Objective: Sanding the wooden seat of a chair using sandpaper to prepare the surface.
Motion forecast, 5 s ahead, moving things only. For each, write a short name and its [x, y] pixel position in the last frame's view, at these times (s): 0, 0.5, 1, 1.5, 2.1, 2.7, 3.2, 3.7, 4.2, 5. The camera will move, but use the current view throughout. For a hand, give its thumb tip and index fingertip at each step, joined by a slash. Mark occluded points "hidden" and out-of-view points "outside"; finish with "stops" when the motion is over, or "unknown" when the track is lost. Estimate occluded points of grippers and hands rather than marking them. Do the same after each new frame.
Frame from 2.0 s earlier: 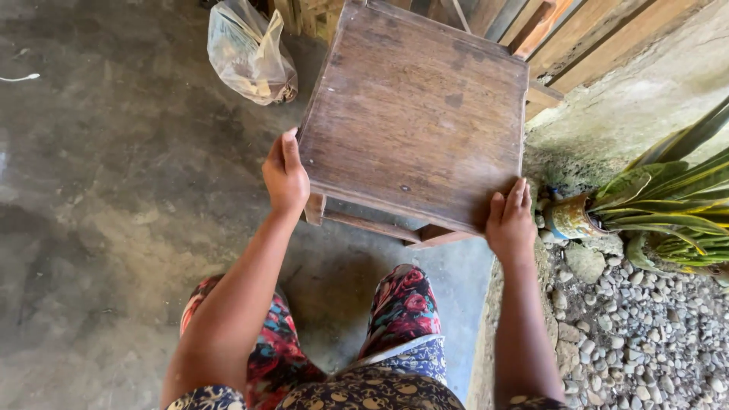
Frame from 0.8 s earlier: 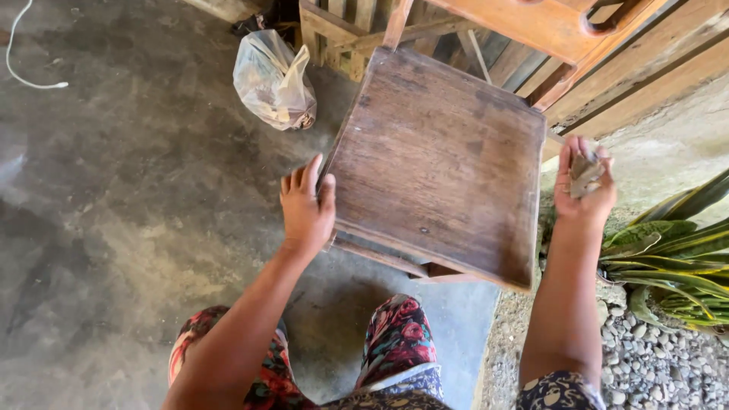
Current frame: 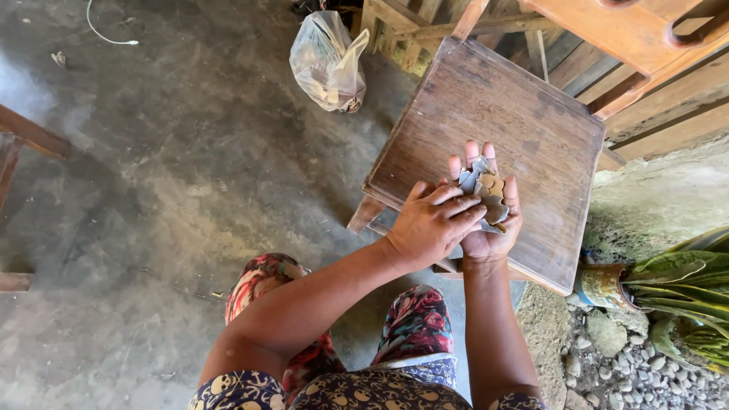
worn folded sandpaper: [486, 195] [479, 189] [473, 193] [464, 192] [455, 185] [454, 185] [473, 192] hidden hidden hidden
left hand: [482, 223]/[486, 207] [467, 204]/[469, 200] [471, 220]/[459, 180] [465, 214]/[452, 183] [445, 184]/[434, 176] [447, 172]/[438, 159] [449, 177]/[444, 167] [434, 175]/[425, 138] [440, 177]/[433, 140] [427, 167]/[421, 137]
right hand: [513, 180]/[490, 145] [503, 183]/[483, 151] [492, 182]/[478, 145] [477, 182]/[460, 152] [512, 184]/[457, 148] [457, 198]/[457, 181] [496, 191]/[484, 187] [571, 228]/[587, 209] [591, 173]/[593, 168] [561, 239]/[574, 217]

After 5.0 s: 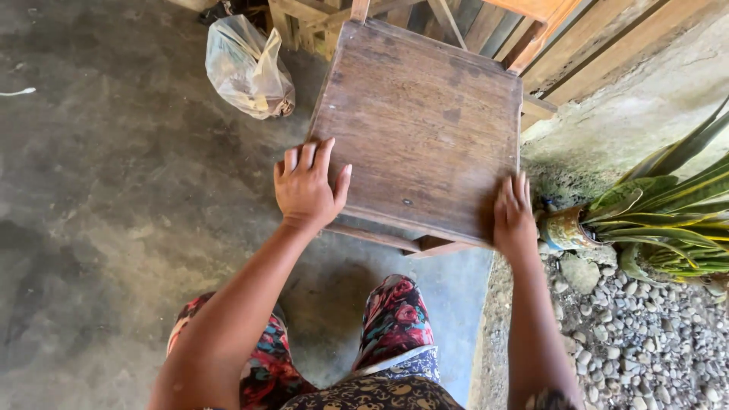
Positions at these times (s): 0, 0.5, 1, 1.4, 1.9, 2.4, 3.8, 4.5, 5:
worn folded sandpaper: hidden hidden [389, 192] [362, 210] [297, 168] [339, 199] [343, 101] hidden hidden
left hand: [347, 166]/[331, 137] [343, 162]/[323, 135] [353, 187]/[352, 155] [347, 222]/[341, 196] [288, 174]/[298, 177] [339, 213]/[342, 190] [339, 118]/[336, 88] outside outside
right hand: [499, 199]/[506, 176] [473, 163]/[487, 138] [408, 172]/[391, 177] [365, 192]/[364, 181] [346, 168]/[346, 154] [398, 198]/[409, 193] [525, 226]/[577, 241] [394, 111]/[407, 97] [392, 104]/[404, 88]

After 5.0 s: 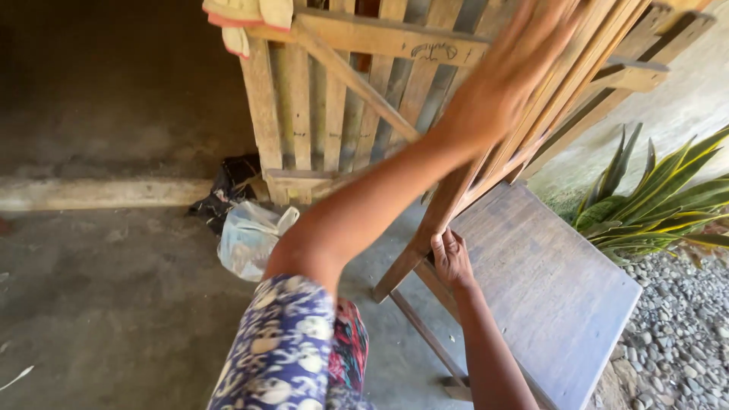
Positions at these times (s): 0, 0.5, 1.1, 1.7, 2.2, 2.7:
left hand: [536, 63]/[566, 29] [536, 54]/[561, 21] [555, 38]/[592, 12] [547, 24]/outside unknown

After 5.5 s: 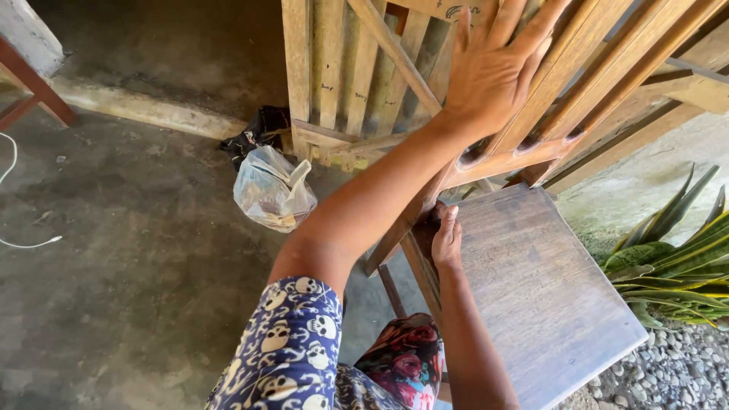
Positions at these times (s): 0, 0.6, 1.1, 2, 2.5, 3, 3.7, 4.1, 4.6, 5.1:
worn folded sandpaper: hidden [454, 154] hidden hidden hidden hidden [446, 191] [469, 252] [522, 282] [528, 288]
left hand: [537, 41]/outside [465, 171]/[477, 146] [555, 23]/[549, 37] [465, 187]/[473, 163] unknown
right hand: [454, 203]/[437, 200] [462, 208]/[438, 200] [460, 208]/[437, 204] [461, 204]/[443, 208] [461, 207]/[439, 205] [457, 206]/[441, 204] [485, 218]/[460, 195] [536, 293]/[503, 256] [548, 318]/[553, 293] [545, 310]/[544, 310]

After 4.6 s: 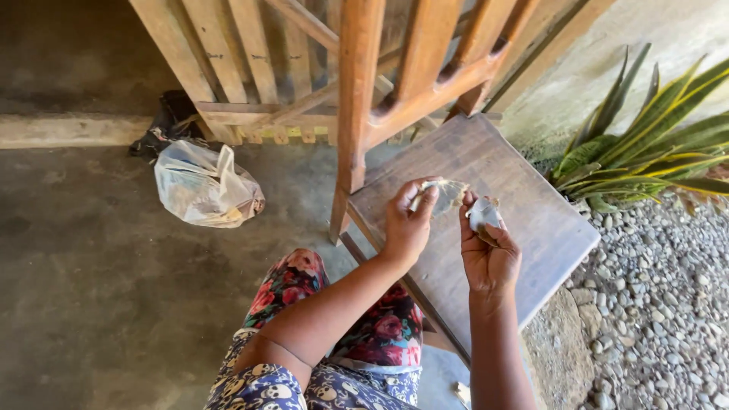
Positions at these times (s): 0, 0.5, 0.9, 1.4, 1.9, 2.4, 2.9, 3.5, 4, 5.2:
worn folded sandpaper: [458, 202] [466, 205] [481, 216] [484, 208] [494, 164] outside [314, 38] [398, 190] [354, 95] [392, 108]
left hand: [435, 190]/[439, 181] [443, 201]/[446, 180] [469, 224]/[482, 207] [476, 206]/[480, 196] [473, 157]/[500, 137] outside [303, 40]/[297, 36] [397, 180]/[388, 166] [359, 113]/[357, 118] [380, 100]/[388, 77]
right hand: [488, 227]/[489, 203] [486, 221]/[485, 221] [494, 220]/[490, 225] [490, 213]/[491, 221] [491, 219]/[486, 219] [479, 219]/[481, 220] [480, 213]/[483, 214] [425, 171]/[422, 174] [432, 163]/[431, 161] [412, 176]/[414, 170]

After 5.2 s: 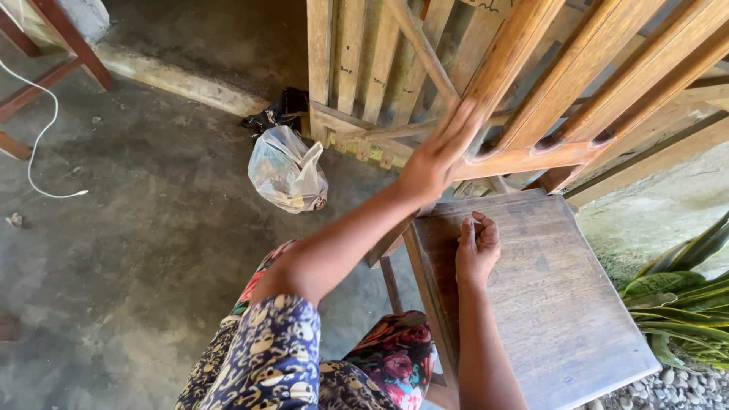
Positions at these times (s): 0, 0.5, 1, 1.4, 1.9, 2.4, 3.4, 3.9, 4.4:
worn folded sandpaper: [476, 139] [482, 124] [482, 120] [481, 115] [480, 111] [459, 131] [479, 134] hidden hidden
left hand: [467, 131]/[483, 107] [478, 111]/[493, 84] unknown

